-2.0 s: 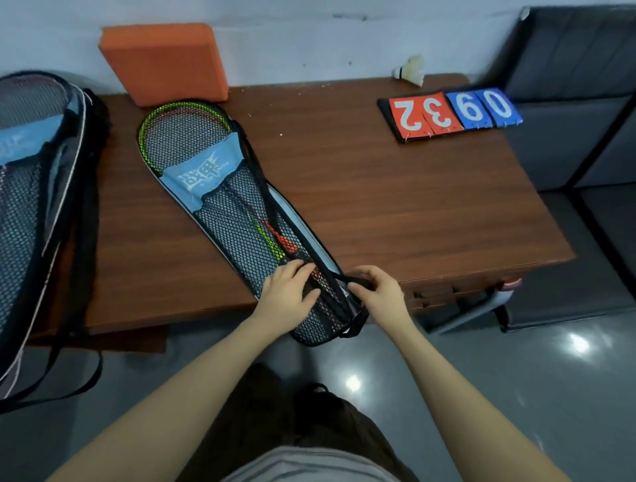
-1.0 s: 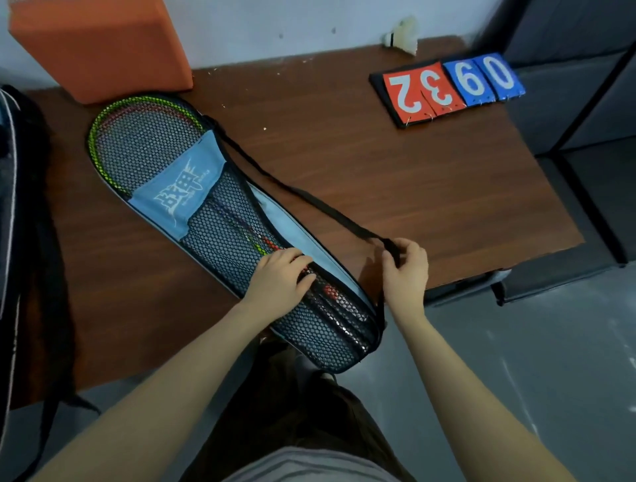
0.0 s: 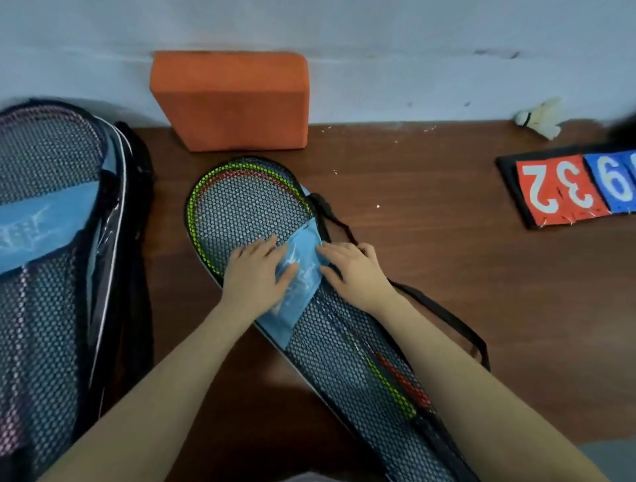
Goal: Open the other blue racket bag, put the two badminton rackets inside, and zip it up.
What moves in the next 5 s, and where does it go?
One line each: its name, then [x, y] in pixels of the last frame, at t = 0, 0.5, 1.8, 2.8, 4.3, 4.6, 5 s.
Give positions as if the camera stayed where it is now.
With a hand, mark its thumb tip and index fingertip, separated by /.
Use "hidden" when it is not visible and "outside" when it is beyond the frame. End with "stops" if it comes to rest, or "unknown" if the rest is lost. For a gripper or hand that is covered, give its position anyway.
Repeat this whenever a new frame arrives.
blue mesh racket bag with green and red rackets: [323, 313] [320, 320] [327, 358] [352, 372] [404, 389] [403, 388] [413, 392]
left hand: [294, 263]/[284, 245] [287, 214]/[289, 201] [264, 228]/[268, 227] [333, 284]/[331, 291] [514, 393]/[507, 386] [495, 365]/[493, 364] [566, 416]/[542, 395]
right hand: [321, 265]/[318, 245] [320, 217]/[321, 208] [313, 240]/[307, 241] [385, 315]/[377, 313] [542, 406]/[531, 407] [577, 408]/[567, 406] [598, 411]/[577, 404]

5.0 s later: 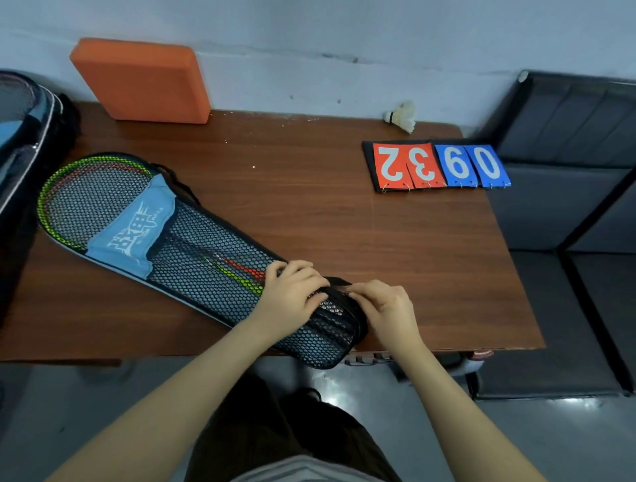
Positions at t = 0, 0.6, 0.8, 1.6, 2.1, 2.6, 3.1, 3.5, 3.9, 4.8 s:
blue mesh racket bag with green and red rackets: [194, 253] [184, 243] [184, 242] [182, 247] [180, 239] [196, 224] [196, 232] [191, 234] [198, 254] [196, 248]
left hand: [327, 294]/[326, 289] [312, 267]/[314, 270] [312, 268]/[313, 270] [310, 270]/[310, 272] [305, 249]/[309, 250] [321, 218]/[325, 218] [313, 251]/[312, 248] [276, 289]/[245, 261] [244, 301]/[228, 294] [191, 285]/[177, 252]
right hand: [355, 292]/[346, 292] [357, 294]/[348, 287] [350, 297]/[350, 290] [332, 286]/[321, 277] [357, 267]/[349, 271] [374, 271]/[369, 270] [353, 279]/[357, 271] [288, 252]/[288, 230] [285, 288]/[288, 287] [240, 243]/[237, 223]

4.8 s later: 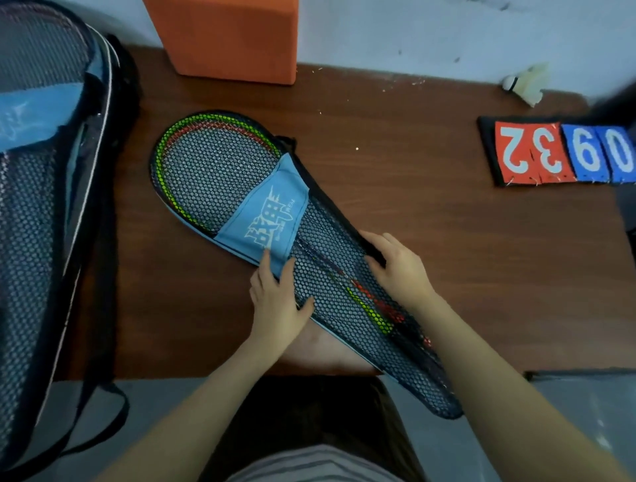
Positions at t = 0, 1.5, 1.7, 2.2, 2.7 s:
blue mesh racket bag with green and red rackets: [313, 256] [49, 319] outside outside outside
left hand: [310, 298]/[290, 259] outside outside outside outside
right hand: [367, 255]/[360, 230] [103, 277]/[80, 210] [5, 225]/outside outside outside

